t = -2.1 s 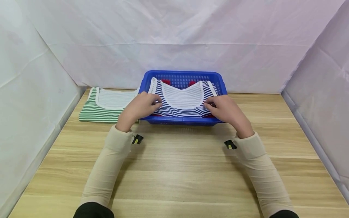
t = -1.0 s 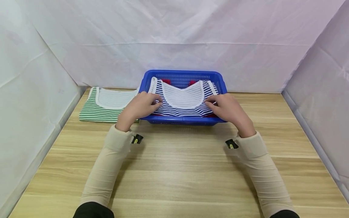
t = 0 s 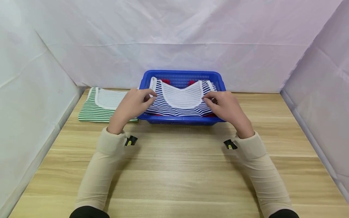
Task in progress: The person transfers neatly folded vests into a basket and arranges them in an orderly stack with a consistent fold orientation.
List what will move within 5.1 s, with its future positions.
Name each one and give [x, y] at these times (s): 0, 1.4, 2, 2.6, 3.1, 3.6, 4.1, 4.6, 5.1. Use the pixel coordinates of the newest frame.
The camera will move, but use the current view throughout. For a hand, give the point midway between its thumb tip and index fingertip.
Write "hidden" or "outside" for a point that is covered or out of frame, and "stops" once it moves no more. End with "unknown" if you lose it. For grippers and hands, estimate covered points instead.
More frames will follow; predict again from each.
green and white striped folded vest: [108, 107] [108, 107] [108, 107] [111, 108] [109, 109] [107, 117] [108, 121] [107, 121] [106, 123]
left hand: [155, 97] [101, 91] [91, 100] [97, 108] [95, 110] [89, 113] [84, 110] [81, 112] [79, 115]
right hand: [204, 100] [140, 106] [116, 119] [123, 127] [125, 132] [126, 139] [127, 142] [126, 133] [125, 121]

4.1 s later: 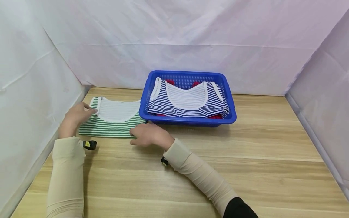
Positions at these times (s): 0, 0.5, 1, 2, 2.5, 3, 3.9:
green and white striped folded vest: [113, 120] [112, 120] [111, 122] [109, 126] [107, 126] stops
left hand: [89, 108] [85, 111] [83, 113] [87, 119] [87, 117] [92, 116] [92, 119]
right hand: [131, 141] [130, 133] [129, 120] [128, 123] [131, 122] stops

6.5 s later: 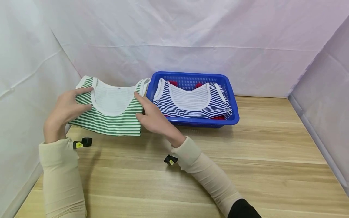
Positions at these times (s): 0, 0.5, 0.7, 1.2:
green and white striped folded vest: [111, 110] [125, 103] [132, 102] [156, 97]
left hand: [90, 97] [100, 90] [107, 88] [128, 84]
right hand: [134, 102] [150, 91] [158, 89] [182, 85]

